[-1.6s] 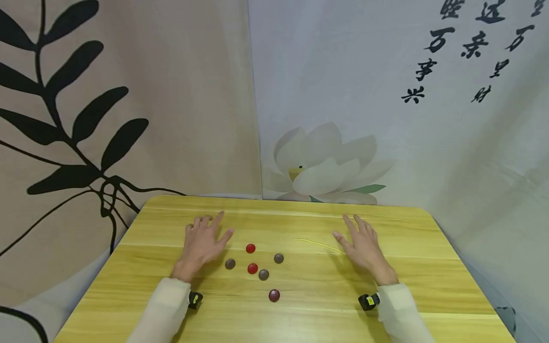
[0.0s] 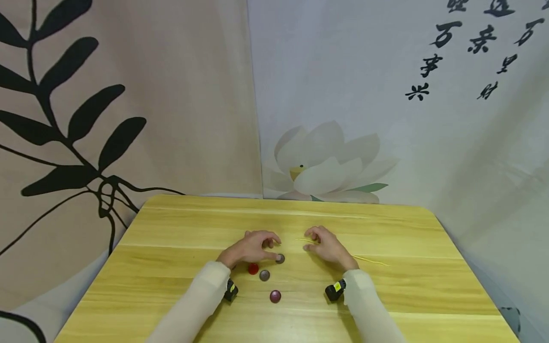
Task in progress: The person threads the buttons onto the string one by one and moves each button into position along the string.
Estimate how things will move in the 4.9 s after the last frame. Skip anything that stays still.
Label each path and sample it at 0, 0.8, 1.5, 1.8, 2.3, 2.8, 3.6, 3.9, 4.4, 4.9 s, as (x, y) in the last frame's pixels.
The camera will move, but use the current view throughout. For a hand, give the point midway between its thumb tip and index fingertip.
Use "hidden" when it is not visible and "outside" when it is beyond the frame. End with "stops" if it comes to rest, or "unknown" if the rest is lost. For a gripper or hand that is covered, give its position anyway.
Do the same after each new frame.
gray-brown button: (280, 258) (280, 259) (280, 258) (280, 258) (280, 255) (279, 240) (276, 231) (277, 228) (280, 225) (284, 226)
yellow string: (359, 258) (354, 252) (357, 255) (355, 253) (354, 254) (362, 259) (365, 261) (364, 263) (366, 259) (315, 228)
left hand: (276, 251) (277, 258) (274, 257) (274, 256) (274, 251) (271, 238) (269, 229) (269, 226) (272, 223) (276, 225)

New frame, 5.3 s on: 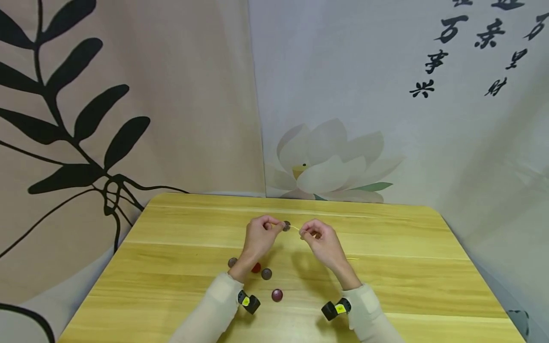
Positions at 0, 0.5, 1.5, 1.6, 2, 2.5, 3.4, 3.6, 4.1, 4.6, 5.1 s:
gray-brown button: (287, 226) (287, 226) (287, 225) (288, 225) (288, 226) (288, 228) (290, 229) (291, 229) (292, 229) (293, 232) (296, 233)
yellow string: (296, 229) (294, 230) (295, 227) (295, 227) (294, 229) (309, 239) (307, 237) stops
right hand: (295, 231) (295, 233) (295, 231) (294, 231) (291, 232) (291, 234) (286, 231) (286, 229) (284, 231) (285, 235) (287, 235)

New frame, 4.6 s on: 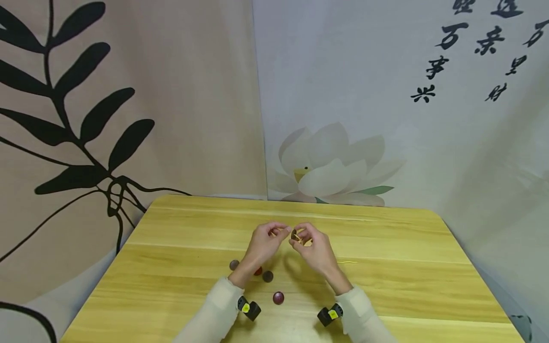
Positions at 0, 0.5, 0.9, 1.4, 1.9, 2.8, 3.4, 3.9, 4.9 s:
gray-brown button: (295, 234) (297, 235) (297, 235) (296, 236) (296, 238) (297, 240) (297, 245) (299, 246) (305, 250)
yellow string: (305, 241) (306, 243) (305, 242) (304, 242) (304, 242) (292, 238) (290, 240) stops
left hand: (285, 229) (286, 231) (287, 233) (286, 235) (285, 236) (283, 236) (280, 237) (278, 235) (274, 236)
right hand: (287, 237) (289, 237) (288, 238) (288, 238) (288, 239) (289, 242) (290, 247) (292, 248) (299, 253)

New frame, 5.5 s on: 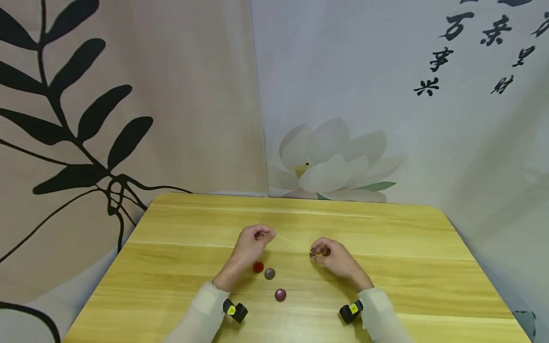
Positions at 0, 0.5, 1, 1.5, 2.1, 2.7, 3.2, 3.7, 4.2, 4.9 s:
yellow string: (294, 244) (296, 243) (297, 245) (297, 246) (298, 246) (302, 242) (301, 241) (299, 240) (296, 238) (300, 256)
right hand: (307, 254) (311, 253) (309, 254) (310, 255) (310, 251) (289, 236) (283, 237) (285, 239) (284, 237) (289, 237)

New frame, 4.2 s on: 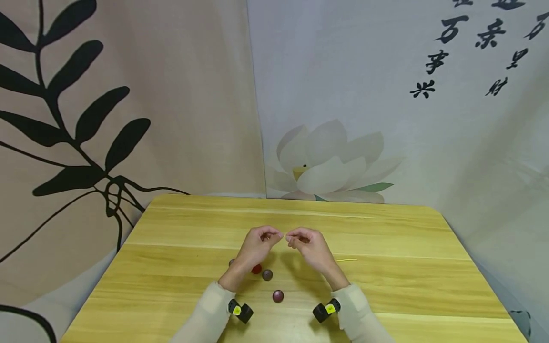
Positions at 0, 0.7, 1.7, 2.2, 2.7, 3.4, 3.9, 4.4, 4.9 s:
yellow string: (294, 239) (298, 257) (301, 261) (301, 262) (301, 262) (301, 261) (301, 262) (302, 260) (309, 257)
left hand: (277, 235) (256, 233) (249, 240) stops
right hand: (282, 238) (287, 238) (292, 237) stops

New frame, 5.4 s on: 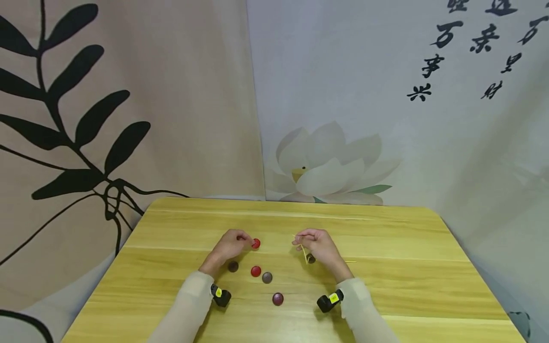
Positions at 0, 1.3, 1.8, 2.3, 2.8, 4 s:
red button: (256, 243) (261, 234) (265, 233) (267, 232) (272, 229) (282, 231)
left hand: (247, 242) (252, 234) (256, 232) (258, 231) (263, 230) (273, 230)

